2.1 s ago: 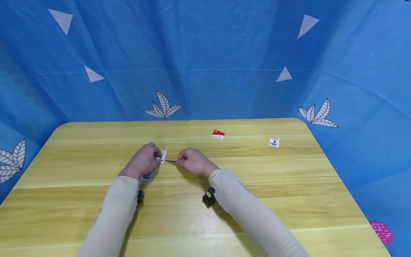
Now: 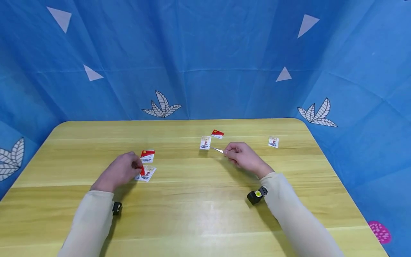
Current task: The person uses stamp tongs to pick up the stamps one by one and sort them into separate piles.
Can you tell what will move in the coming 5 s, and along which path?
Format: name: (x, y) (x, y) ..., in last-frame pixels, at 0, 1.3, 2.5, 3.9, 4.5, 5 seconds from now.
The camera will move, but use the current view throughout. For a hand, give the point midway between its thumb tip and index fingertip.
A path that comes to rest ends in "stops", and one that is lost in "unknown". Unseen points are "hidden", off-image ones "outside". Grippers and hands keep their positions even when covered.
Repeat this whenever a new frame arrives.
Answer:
metal stamp tongs: (220, 151) (243, 150) (268, 150) (296, 155) (299, 158) (281, 160)
white illustrated stamp: (205, 143) (229, 140) (254, 140) (284, 145) stops
right hand: (225, 154) (249, 153) (273, 153) (300, 159) (301, 163) (286, 165)

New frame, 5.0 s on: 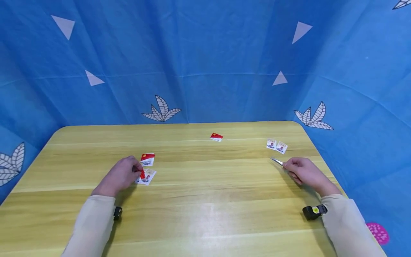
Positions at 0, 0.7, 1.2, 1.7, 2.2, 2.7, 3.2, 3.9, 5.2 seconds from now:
metal stamp tongs: (279, 162) (249, 162) (231, 164) (218, 166) (204, 167) (194, 169) (181, 169) (164, 173) (153, 178)
right hand: (284, 167) (254, 166) (237, 166) (224, 167) (211, 169) (202, 170) (189, 171) (171, 174) (161, 178)

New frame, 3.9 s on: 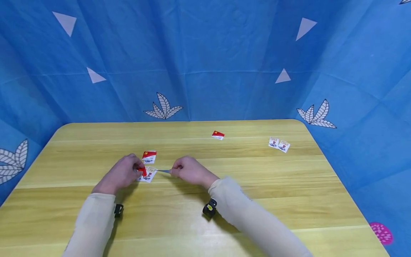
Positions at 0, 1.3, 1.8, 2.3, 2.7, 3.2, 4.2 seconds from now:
metal stamp tongs: (166, 171) (155, 176) (154, 176) (155, 175) (155, 175) (172, 164) (199, 153)
red and white flag stamp: (143, 171) (143, 171) (143, 172) (143, 172) (143, 171) (157, 159) (184, 146)
left hand: (145, 171) (146, 171) (146, 171) (146, 171) (145, 170) (146, 169) (153, 174)
right hand: (173, 172) (163, 176) (162, 177) (163, 177) (163, 176) (178, 166) (205, 156)

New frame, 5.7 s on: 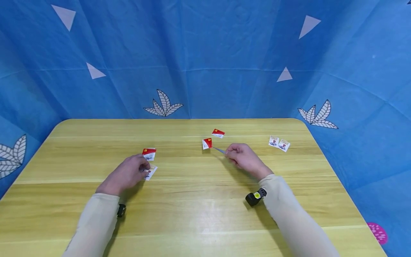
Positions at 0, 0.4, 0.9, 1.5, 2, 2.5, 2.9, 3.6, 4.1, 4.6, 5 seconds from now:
metal stamp tongs: (222, 151) (225, 150) (229, 148) (231, 144) (235, 141) (237, 142) (239, 143) (232, 148) (221, 153) (215, 156) (207, 157)
red and white flag stamp: (207, 143) (211, 142) (216, 139) (220, 136) (224, 133) stops
right hand: (227, 154) (229, 153) (233, 151) (236, 148) (240, 145) (241, 146) (243, 148) (236, 153) (227, 157) (221, 159) (213, 161)

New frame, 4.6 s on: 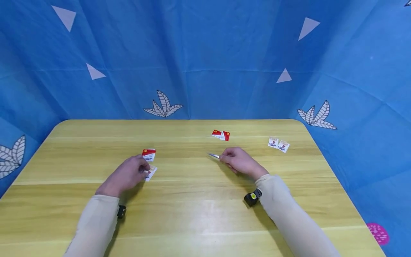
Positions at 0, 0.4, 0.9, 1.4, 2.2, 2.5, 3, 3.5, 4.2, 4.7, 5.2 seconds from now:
metal stamp tongs: (215, 156) (207, 158) (198, 162) (188, 167) (175, 173) (171, 173) (167, 172) stops
right hand: (221, 160) (213, 162) (204, 165) (194, 169) (182, 174) (178, 175) (174, 174) stops

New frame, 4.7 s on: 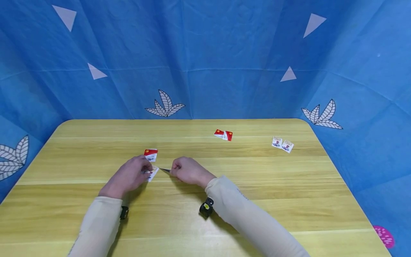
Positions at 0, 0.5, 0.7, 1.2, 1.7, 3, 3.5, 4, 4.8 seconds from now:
metal stamp tongs: (166, 170) (167, 171) (166, 172) (168, 172) (165, 171) (178, 164) (192, 158) (199, 159) (209, 155)
white illustrated stamp: (153, 173) (153, 173) (152, 174) (152, 174) (152, 174) (162, 165) (176, 156) (183, 158) (193, 153)
right hand: (174, 173) (174, 175) (174, 175) (175, 176) (172, 175) (184, 168) (199, 163) (206, 164) (217, 161)

